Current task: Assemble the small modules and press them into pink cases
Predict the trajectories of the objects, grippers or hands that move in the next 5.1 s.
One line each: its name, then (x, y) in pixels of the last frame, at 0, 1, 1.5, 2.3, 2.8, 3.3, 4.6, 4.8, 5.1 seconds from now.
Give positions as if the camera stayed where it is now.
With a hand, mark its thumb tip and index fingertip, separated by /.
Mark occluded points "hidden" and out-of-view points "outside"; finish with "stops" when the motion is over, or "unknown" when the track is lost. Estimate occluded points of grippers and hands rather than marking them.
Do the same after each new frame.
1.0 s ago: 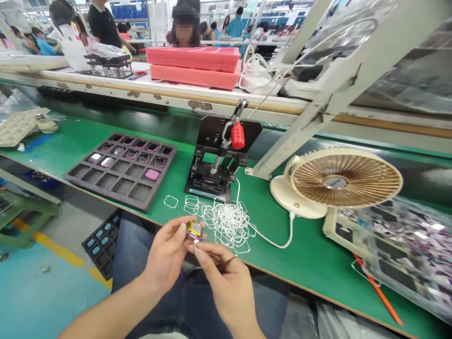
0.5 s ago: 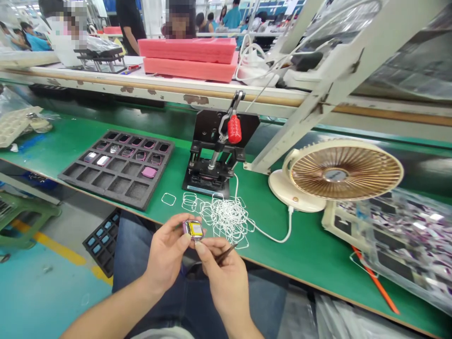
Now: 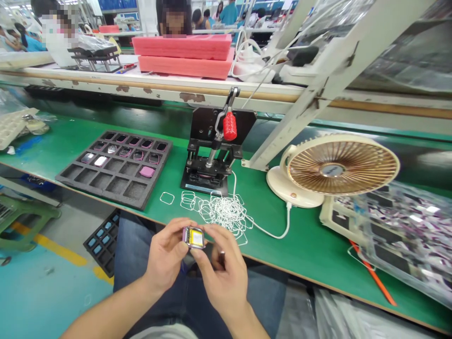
small module with yellow battery: (195, 237) (218, 265) (230, 279) (217, 269) (205, 264) (205, 263) (204, 268) (208, 261) (201, 254)
pink case cover: hidden hidden hidden (231, 259) (221, 256) (213, 265) (206, 266) (209, 259) (202, 252)
black tweezers: (222, 256) outside outside (250, 280) (259, 287) (245, 322) (216, 305) (227, 289) hidden
right hand: (198, 245)/(204, 228) (374, 323)/(350, 327) outside (228, 257)/(222, 247) (222, 269)/(223, 258) (217, 283)/(216, 271) (206, 275)/(209, 287) (210, 268)/(220, 288) (216, 242)/(218, 269)

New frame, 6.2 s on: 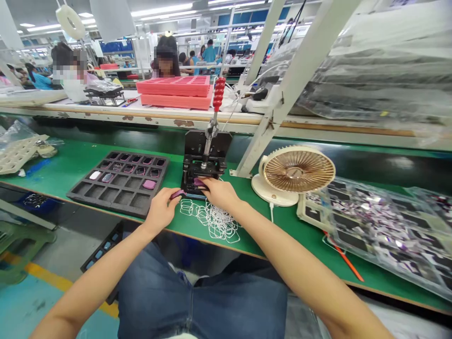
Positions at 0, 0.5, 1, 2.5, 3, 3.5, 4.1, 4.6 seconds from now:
black tweezers: hidden (226, 199) hidden hidden hidden (215, 240) (206, 258) (206, 267)
assembled pink case: (199, 182) (218, 189) (137, 175) (132, 182) stops
small module with yellow battery: (107, 177) (107, 177) (107, 177) hidden (99, 166) (146, 211) (177, 235) (178, 235)
left hand: (178, 195)/(182, 190) (197, 187)/(206, 183) (205, 189)/(207, 182) (117, 175)/(113, 171) (106, 164)/(106, 162) (149, 204)/(152, 199) (184, 232)/(185, 222) (184, 235)/(186, 222)
right hand: (203, 187)/(198, 178) (219, 194)/(218, 185) (134, 183)/(139, 178) unknown

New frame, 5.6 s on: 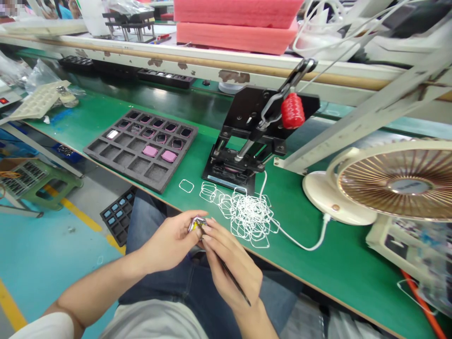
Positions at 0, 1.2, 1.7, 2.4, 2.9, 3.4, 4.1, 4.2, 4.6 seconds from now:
black tweezers: (230, 273) (319, 255) outside outside outside (334, 301) (269, 265) (270, 270) (267, 271)
small module with yellow battery: (198, 227) (209, 204) (217, 244) (226, 262) (230, 257) (243, 230) (230, 233) (231, 234) (232, 238)
tiny flex cable part: hidden hidden hidden hidden outside (271, 261) (233, 246) (233, 247) (233, 251)
left hand: (205, 230)/(209, 215) (212, 196)/(217, 190) (219, 240)/(218, 226) (227, 254)/(227, 243) (229, 247)/(231, 242) (236, 224)/(237, 207) (228, 245)/(228, 225) (228, 245)/(228, 225) (229, 251)/(230, 230)
right hand: (208, 246)/(201, 238) (279, 227)/(261, 224) outside outside outside (287, 267)/(274, 252) (244, 250)/(233, 257) (243, 252)/(233, 258) (242, 253)/(231, 260)

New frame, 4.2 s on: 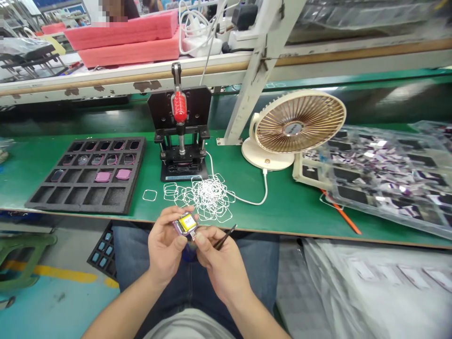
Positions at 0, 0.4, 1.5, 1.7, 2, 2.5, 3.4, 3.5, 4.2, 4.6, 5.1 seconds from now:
black tweezers: (224, 239) (223, 241) (230, 250) (234, 240) (234, 239) (229, 241) (225, 257) (225, 257) (256, 278) outside outside
small module with yellow battery: (186, 224) (189, 227) (190, 225) (190, 219) (189, 219) (186, 223) (186, 232) (186, 232) (190, 230) (212, 254) (235, 267)
tiny flex cable part: (193, 234) (194, 238) (195, 239) (202, 231) (200, 232) (193, 234) hidden hidden hidden hidden hidden
left hand: (185, 235)/(180, 218) (187, 241)/(183, 222) (184, 230)/(185, 214) (179, 216)/(184, 209) (179, 217)/(183, 210) (184, 228)/(181, 211) (182, 247)/(179, 223) (183, 247)/(179, 225) (188, 235)/(186, 216) (216, 255)/(209, 232) (234, 262)/(233, 247)
right hand: (198, 235)/(199, 244) (198, 236)/(199, 246) (201, 239)/(199, 244) (209, 232)/(203, 243) (207, 232)/(202, 245) (198, 233)/(196, 241) (194, 241)/(200, 239) (194, 242)/(200, 239) (232, 259)/(226, 279) outside outside

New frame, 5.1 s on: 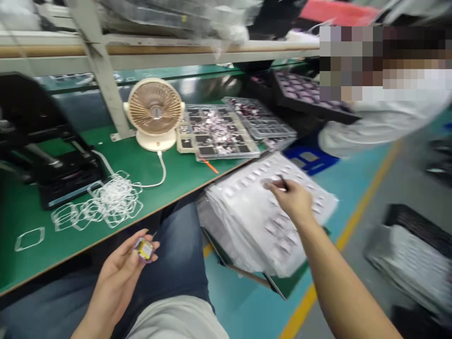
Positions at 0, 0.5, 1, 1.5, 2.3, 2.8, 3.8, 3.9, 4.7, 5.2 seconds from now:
small module with yellow battery: hidden hidden hidden hidden hidden hidden (60, 174) (66, 176) outside outside
pink case cover: hidden hidden hidden hidden hidden hidden (59, 173) (65, 175) outside outside
black tweezers: (284, 184) (153, 261) (149, 261) (145, 275) (127, 286) hidden hidden hidden (40, 207) outside
small module with yellow battery: (144, 249) (114, 251) (99, 259) (102, 257) (95, 267) (58, 270) (15, 219) (17, 218) (59, 182) (74, 170)
pink case cover: (267, 184) (118, 247) (106, 253) (104, 254) (95, 264) (57, 268) (13, 218) (16, 217) (59, 182) (74, 170)
left hand: (139, 246)/(143, 231) (124, 257)/(121, 234) (114, 267)/(113, 240) (113, 266)/(112, 238) (99, 266)/(95, 254) (64, 269)/(66, 254) (24, 219)/(30, 208) (25, 216)/(30, 206) (87, 183)/(80, 172) (84, 179)/(89, 170)
right hand: (262, 183)/(267, 188) (134, 251)/(125, 250) (124, 262)/(115, 259) (126, 261)/(111, 260) (115, 266)/(121, 272) (72, 246)/(102, 259) (73, 179)/(60, 174) (74, 178)/(59, 171) outside outside

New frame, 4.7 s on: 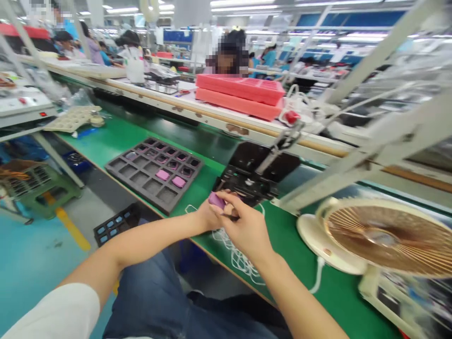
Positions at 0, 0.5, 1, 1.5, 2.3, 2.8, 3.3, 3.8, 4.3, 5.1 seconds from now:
small module with yellow battery: (216, 201) (152, 167) stops
pink case cover: (216, 200) (152, 167) stops
black tweezers: (230, 216) (200, 187) (175, 163) (319, 102) hidden hidden (273, 270) (253, 288) (247, 298) (281, 263)
press lever with red handle: (290, 118) (290, 118) (290, 118) (305, 100) (275, 165) stops
small module with yellow battery: (131, 156) (131, 156) (131, 156) (131, 156) (127, 151) (124, 148) (185, 203) (212, 233) (212, 235) (211, 218)
right hand: (209, 206)/(211, 195) (149, 168)/(154, 166) (176, 158)/(177, 164) (288, 108)/(286, 110) unknown

